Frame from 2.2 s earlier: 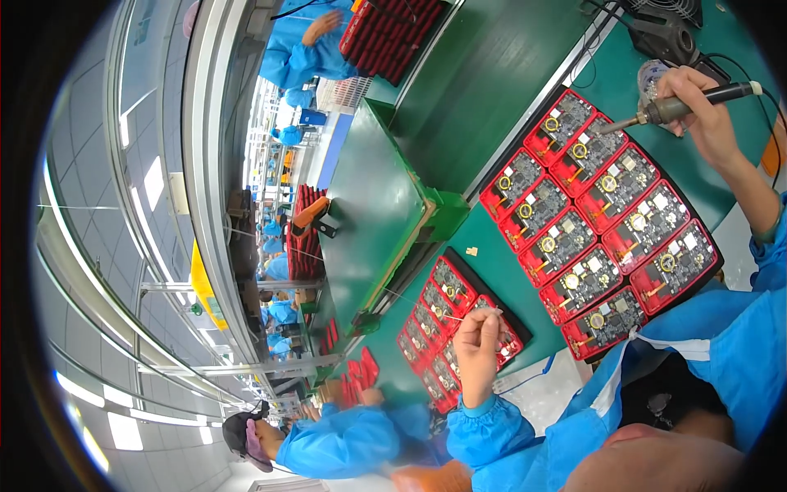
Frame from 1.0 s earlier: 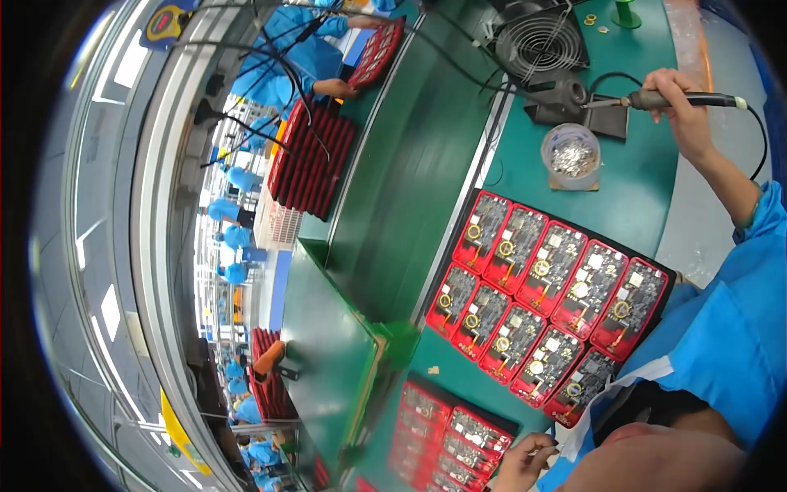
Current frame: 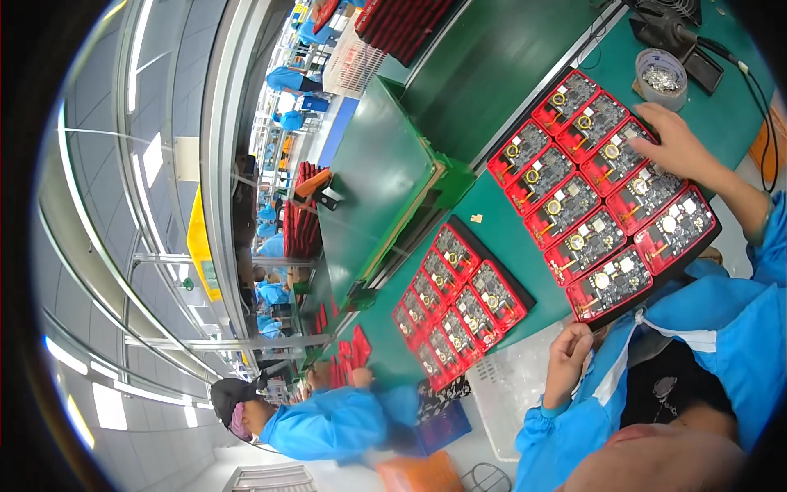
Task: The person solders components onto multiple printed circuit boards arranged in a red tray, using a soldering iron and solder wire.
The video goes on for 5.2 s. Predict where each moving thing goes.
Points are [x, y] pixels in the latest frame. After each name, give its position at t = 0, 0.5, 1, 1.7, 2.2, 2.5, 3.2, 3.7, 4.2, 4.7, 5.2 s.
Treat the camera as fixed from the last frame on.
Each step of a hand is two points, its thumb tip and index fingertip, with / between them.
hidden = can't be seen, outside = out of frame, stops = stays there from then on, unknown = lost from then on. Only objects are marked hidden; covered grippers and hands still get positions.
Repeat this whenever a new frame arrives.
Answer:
solder wire: hidden [503, 261] [449, 253] [429, 223] [358, 201] [376, 233] [428, 322] [479, 401] [476, 400] [387, 319] [349, 278]
tray of red-cased circuit boards: [600, 199] [599, 194] [575, 201] [543, 171] [467, 173] [411, 172] [384, 171] stops
tray of red-cased circuit boards: [455, 304] [455, 304] [455, 304] [455, 304] [455, 304] [455, 304] [455, 304] [455, 304] [455, 304] [463, 301] [508, 305]
left hand: [589, 334]/[590, 332] [586, 334]/[587, 337] [566, 357]/[565, 364] [557, 346]/[554, 345] [473, 327]/[478, 321] [385, 254]/[393, 248] [375, 444]/[357, 416] outside outside [532, 374]/[535, 370] [516, 371]/[519, 369]
right hand: [637, 137]/[639, 112] [621, 124]/[605, 94] [592, 99]/[569, 68] [566, 72]/[543, 45] [460, 76]/[450, 55] [378, 99]/[395, 84] [463, 203]/[461, 198] [454, 213]/[459, 197] [461, 208]/[460, 193] [476, 203]/[466, 203] [589, 217]/[588, 214]

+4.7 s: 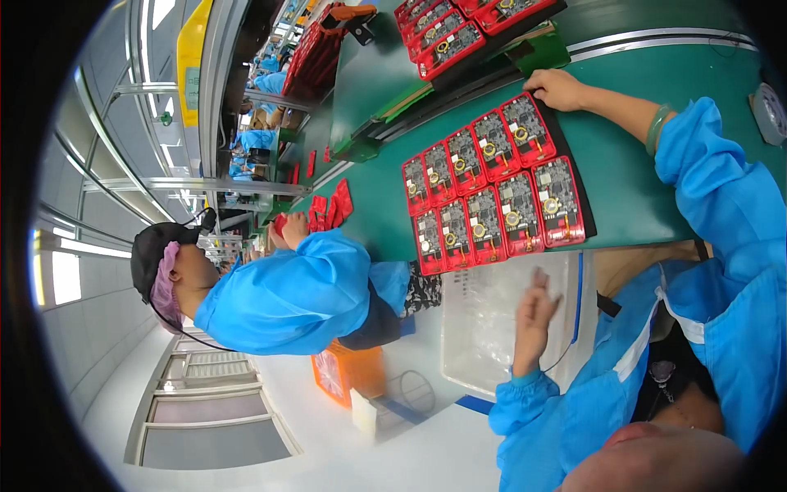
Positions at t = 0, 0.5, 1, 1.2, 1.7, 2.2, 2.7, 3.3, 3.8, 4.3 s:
solder wire: [429, 158] [373, 108] [494, 82] [494, 81] [479, 79] [457, 92] [505, 53] [559, 53] [512, 58] [466, 66]
tray of red-cased circuit boards: [492, 184] [553, 207] [646, 174] [652, 169] [651, 163] [645, 165] stops
small beige tape scrap: [671, 84] [671, 84] [671, 84] [671, 84] [671, 84] [701, 95] [701, 82] [736, 82] stops
left hand: [538, 296]/[541, 294] [528, 287]/[531, 286] [600, 240]/[600, 239] [587, 216]/[590, 215] [555, 194]/[559, 193] [489, 149]/[491, 156] [519, 125]/[520, 126] [612, 146]/[610, 138] [665, 163]/[661, 160] [500, 111]/[493, 122]
right hand: [538, 94]/[524, 90] [654, 168]/[653, 164] [742, 220]/[737, 214] [740, 228]/[734, 223] [713, 123]/[705, 105] [698, 105]/[695, 94] [700, 83]/[697, 86] [688, 119]/[693, 108] [688, 173]/[691, 164] unknown

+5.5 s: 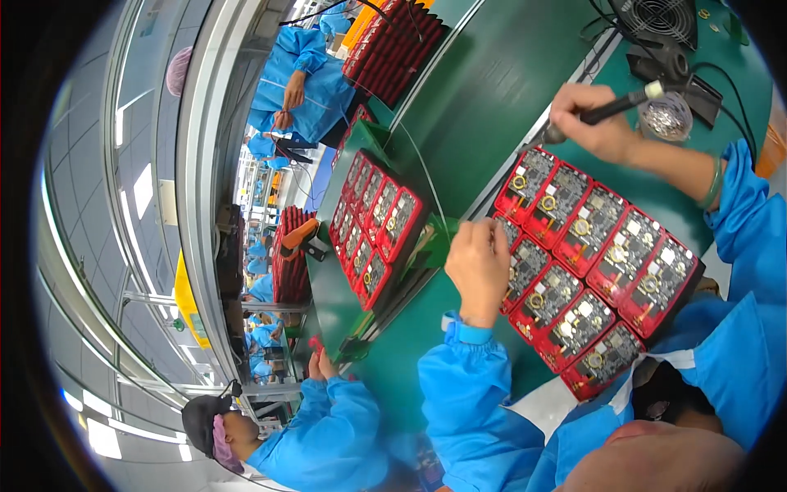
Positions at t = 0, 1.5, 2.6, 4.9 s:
soldering iron: [596, 114] [586, 89] [581, 91] [580, 148]
solder wire: [424, 166] [421, 161] [423, 170] [419, 182]
left hand: [498, 226]/[493, 227] [520, 189]/[512, 183] [519, 192]/[512, 182] [504, 224]/[500, 225]
right hand: [553, 116]/[564, 125] [559, 80]/[560, 91] [548, 85]/[558, 97] [549, 150]/[563, 156]

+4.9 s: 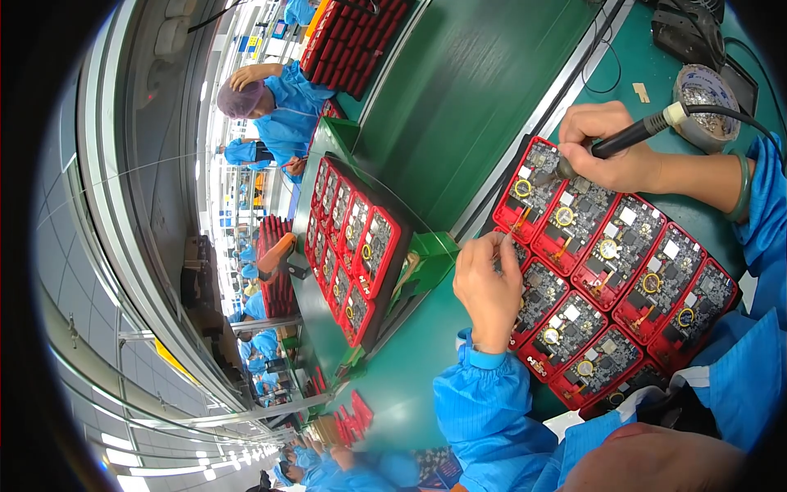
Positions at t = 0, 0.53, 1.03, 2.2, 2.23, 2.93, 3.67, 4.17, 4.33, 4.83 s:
soldering iron: [609, 146] [610, 152] [610, 153] [615, 172] [615, 171] [614, 173] [612, 174] [611, 200] [612, 196] [611, 179]
left hand: [506, 240]/[501, 241] [507, 238]/[501, 240] [509, 229]/[503, 232] [517, 219]/[513, 223] unknown
right hand: [564, 147]/[583, 154] [566, 154]/[587, 156] [566, 155]/[586, 157] [573, 173]/[586, 171] [573, 172]/[586, 171] [573, 172]/[587, 172] [570, 175]/[582, 174] [570, 193]/[579, 189] [568, 192]/[578, 190] [570, 180]/[584, 178]

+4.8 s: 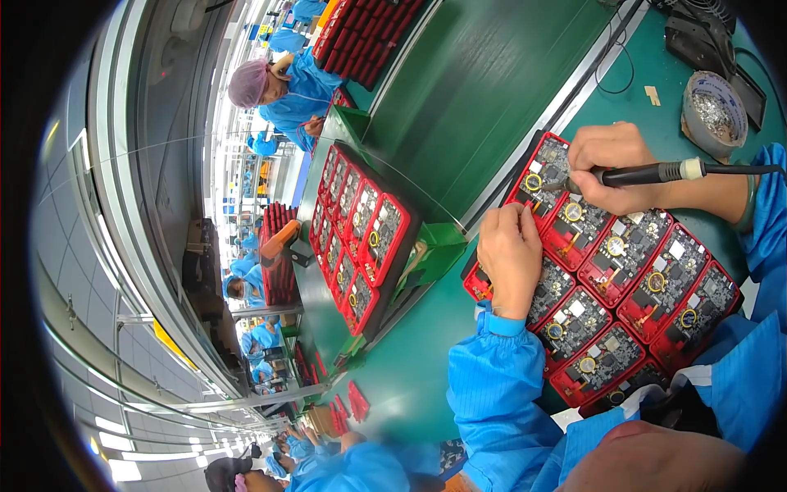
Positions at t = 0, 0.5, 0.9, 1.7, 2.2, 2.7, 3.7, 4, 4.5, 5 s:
soldering iron: [621, 177] [620, 178] [622, 173] [633, 222] [683, 185] [699, 182] [694, 194] [677, 188] [674, 190] [673, 194]
solder wire: [403, 175] [406, 171] [412, 183] [496, 153] [405, 326] [442, 292] [435, 256] [413, 273] [418, 290] [420, 289]
left hand: [526, 209]/[520, 211] [529, 204]/[523, 206] [509, 218]/[509, 217] [587, 231]/[583, 226] [537, 277]/[535, 273] [554, 237]/[541, 222] [569, 220]/[563, 204] [535, 237]/[528, 239] [543, 277]/[536, 278] [546, 274]/[538, 276]
right hand: [580, 176]/[594, 174] [577, 176]/[593, 174] [579, 174]/[591, 173] [602, 228]/[607, 214] [637, 185]/[638, 171] [672, 163]/[676, 173] [667, 182]/[674, 187] [644, 184]/[656, 187] [637, 186]/[652, 191] [636, 189]/[650, 194]

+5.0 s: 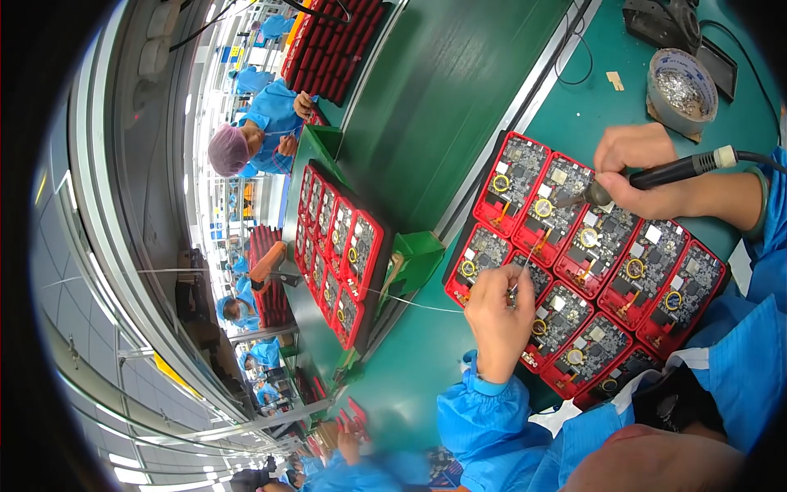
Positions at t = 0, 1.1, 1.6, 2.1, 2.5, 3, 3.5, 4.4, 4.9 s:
soldering iron: [643, 180] [644, 187] [644, 211] [644, 205] [650, 193] [644, 196] [642, 199] [702, 216] [696, 222]
solder wire: [401, 299] [404, 291] [405, 284] [405, 285] [403, 287] [404, 282] [411, 274] [423, 321] [436, 315]
left hand: [524, 272]/[516, 275] [531, 265]/[524, 265] [534, 252]/[528, 254] [533, 252]/[526, 255] [533, 255]/[526, 257] [535, 251]/[529, 251] [538, 237]/[532, 239] [561, 295]/[558, 291] [578, 280]/[575, 273]
right hand: [603, 180]/[619, 183] [603, 189]/[620, 188] [605, 207]/[618, 201] [603, 206]/[616, 200] [611, 193]/[626, 193] [604, 198]/[618, 196] [603, 199]/[617, 196] [676, 204]/[683, 211] [671, 212]/[677, 221]

